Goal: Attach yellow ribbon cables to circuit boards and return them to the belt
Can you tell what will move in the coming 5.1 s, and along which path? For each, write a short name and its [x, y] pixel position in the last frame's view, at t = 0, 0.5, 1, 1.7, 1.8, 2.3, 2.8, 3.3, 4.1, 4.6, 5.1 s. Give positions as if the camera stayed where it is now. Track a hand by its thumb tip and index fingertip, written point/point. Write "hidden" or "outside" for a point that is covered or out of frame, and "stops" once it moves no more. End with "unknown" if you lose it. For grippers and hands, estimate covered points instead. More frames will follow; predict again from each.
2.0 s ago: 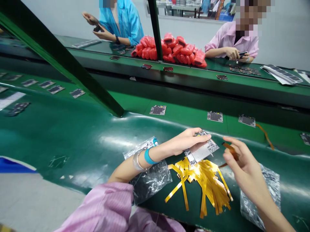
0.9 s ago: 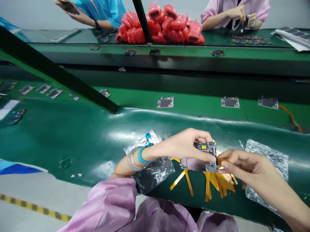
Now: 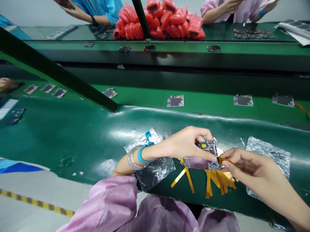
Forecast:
circuit board: [203, 157] [200, 155] [210, 121] [224, 99] stops
yellow ribbon cable: [227, 161] [223, 158] [243, 122] [241, 115] stops
circuit board: [175, 101] [175, 101] [175, 101] [191, 99] [190, 97] [194, 101] [205, 124] [216, 135] [209, 148] [206, 156] [203, 158]
yellow ribbon cable: hidden hidden hidden hidden hidden hidden [244, 139] [256, 143] [248, 178] [234, 159] [242, 186]
left hand: [222, 163]/[209, 151] [214, 158]/[201, 144] [201, 112]/[198, 108] [192, 103]/[189, 98] [191, 98]/[188, 96] [205, 100]/[195, 99] [217, 125]/[210, 119] [222, 139]/[211, 134] [230, 135]/[217, 138] [219, 156]/[218, 149] [219, 159]/[217, 153]
right hand: [222, 164]/[229, 175] [218, 160]/[217, 167] [221, 118]/[221, 119] [203, 150]/[202, 152] [199, 154]/[198, 154] [187, 150]/[189, 152] [228, 131]/[235, 130] [232, 133]/[234, 133] [245, 141]/[235, 139] [233, 153]/[236, 162] [226, 155]/[228, 160]

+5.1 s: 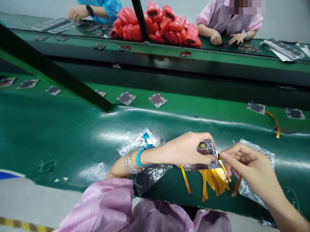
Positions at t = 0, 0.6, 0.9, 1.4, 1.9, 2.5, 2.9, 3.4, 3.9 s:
circuit board: [203, 157] [201, 155] [200, 152] [197, 144] [216, 101] stops
yellow ribbon cable: [238, 180] [236, 177] [232, 159] [226, 148] [235, 116] stops
circuit board: [126, 99] [126, 99] [126, 99] [126, 99] [151, 99] [155, 92] [195, 143] [199, 162] [195, 164]
yellow ribbon cable: hidden hidden hidden hidden hidden hidden [220, 152] [220, 162] [220, 163]
left hand: [215, 159]/[213, 154] [219, 159]/[213, 153] [219, 152]/[204, 148] [215, 133]/[207, 132] [153, 106]/[160, 96] [156, 96]/[154, 93] [202, 143]/[194, 140] [206, 167]/[203, 161] [206, 155]/[202, 157]
right hand: [221, 155]/[223, 161] [216, 155]/[221, 163] [227, 145]/[213, 151] [207, 148]/[206, 148] [232, 109]/[233, 103] [192, 155]/[194, 159] [214, 147]/[213, 147] [211, 162]/[212, 165] [220, 162]/[210, 149]

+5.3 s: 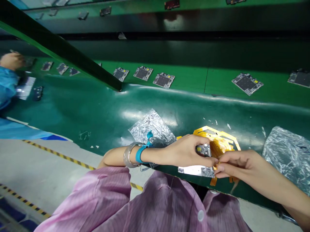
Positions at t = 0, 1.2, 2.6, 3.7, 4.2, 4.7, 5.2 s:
circuit board: [199, 161] [272, 71] stops
yellow ribbon cable: [234, 180] [288, 92] stops
circuit board: [143, 73] [151, 74] [199, 146] [200, 153] [199, 157] [202, 156] [204, 157]
yellow ribbon cable: hidden hidden [231, 141] [232, 158] [253, 193] [237, 154] [237, 154]
left hand: [217, 164]/[204, 158] [156, 81]/[156, 70] [207, 140]/[199, 138] [213, 143]/[203, 142] [217, 153]/[216, 144] [216, 151]/[209, 146] [218, 153]/[209, 148]
right hand: [217, 165]/[218, 175] [207, 138]/[205, 139] [223, 136]/[220, 140] [220, 150]/[220, 145] [222, 148]/[218, 151] [228, 147]/[226, 146] [228, 147]/[225, 146]

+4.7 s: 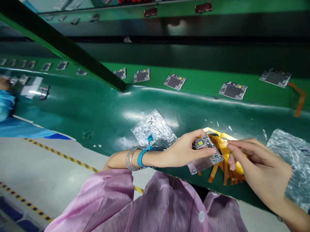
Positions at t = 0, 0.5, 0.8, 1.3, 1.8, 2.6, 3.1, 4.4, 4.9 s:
circuit board: [205, 155] [207, 157] [208, 156] [208, 156] [208, 154] [204, 158] [240, 118] [291, 75] [291, 75]
yellow ribbon cable: [238, 155] [239, 154] [239, 153] [239, 154] [238, 157] [230, 155] [269, 125] [295, 93] [295, 93]
circuit board: [174, 82] [174, 82] [174, 82] [174, 82] [174, 82] [174, 82] [174, 82] [200, 138] [204, 150]
yellow ribbon cable: hidden hidden hidden hidden hidden hidden hidden [225, 134] [230, 148]
left hand: [218, 152]/[211, 147] [220, 154]/[211, 149] [221, 154]/[211, 149] [221, 155]/[216, 147] [220, 156]/[214, 148] [219, 150]/[215, 153] [214, 104]/[211, 101] [205, 134]/[191, 131] [211, 148]/[196, 146]
right hand: [230, 148]/[228, 147] [229, 148]/[227, 147] [231, 148]/[228, 147] [228, 149]/[224, 149] [225, 152]/[222, 152] [233, 143]/[219, 147] [239, 124]/[238, 127] [225, 135]/[219, 135] [217, 145]/[219, 148]

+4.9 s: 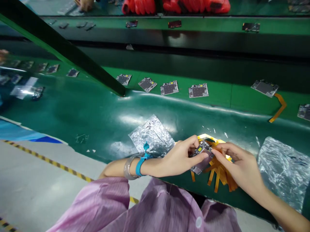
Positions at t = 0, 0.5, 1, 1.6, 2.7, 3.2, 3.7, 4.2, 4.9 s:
circuit board: [201, 157] [205, 158] [199, 163] [198, 160] [211, 150] [308, 90] stops
yellow ribbon cable: [226, 155] [230, 162] [224, 164] [215, 158] [244, 156] outside stops
circuit board: [170, 88] [170, 88] [170, 88] [170, 88] [170, 88] [212, 95] [208, 101] [204, 151] [199, 159]
yellow ribbon cable: hidden hidden hidden hidden hidden hidden hidden [224, 147] [229, 154]
left hand: [208, 154]/[194, 152] [209, 158]/[196, 153] [213, 161]/[210, 153] [211, 163]/[209, 154] [217, 133]/[215, 131] [206, 99]/[211, 83] [207, 100]/[201, 97] [209, 151]/[204, 141] [218, 153]/[207, 148]
right hand: [214, 152]/[215, 154] [218, 155]/[216, 155] [219, 161]/[221, 163] [217, 158]/[220, 169] [219, 151]/[218, 148] [290, 97]/[304, 94] [206, 145]/[210, 149] [217, 145]/[217, 145] [223, 154]/[224, 159]

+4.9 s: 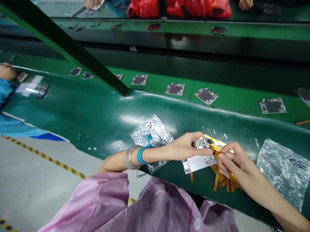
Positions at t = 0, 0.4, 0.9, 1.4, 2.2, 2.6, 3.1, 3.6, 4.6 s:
circuit board: [199, 157] [198, 158] [196, 158] [196, 158] [209, 142] [231, 99] [219, 86] stops
yellow ribbon cable: [228, 153] [236, 183] [230, 180] [222, 164] [234, 150] [257, 117] [233, 104] stops
circuit board: [175, 89] [175, 89] [175, 89] [175, 89] [175, 89] [206, 77] [183, 116] [199, 151] [204, 156]
yellow ribbon cable: hidden hidden hidden hidden hidden hidden hidden [219, 144] [230, 156]
left hand: [218, 153]/[207, 148] [213, 161]/[211, 153] [212, 161]/[210, 154] [211, 163]/[208, 157] [214, 105]/[214, 97] [202, 80]/[201, 80] [184, 112]/[179, 115] [203, 146]/[195, 147] [206, 152]/[198, 148]
right hand: [222, 154]/[223, 159] [214, 157]/[221, 168] [213, 159]/[218, 169] [210, 161]/[214, 175] [218, 148]/[218, 149] [238, 103]/[237, 105] [210, 151]/[211, 152] [219, 145]/[215, 146] [220, 151]/[215, 152]

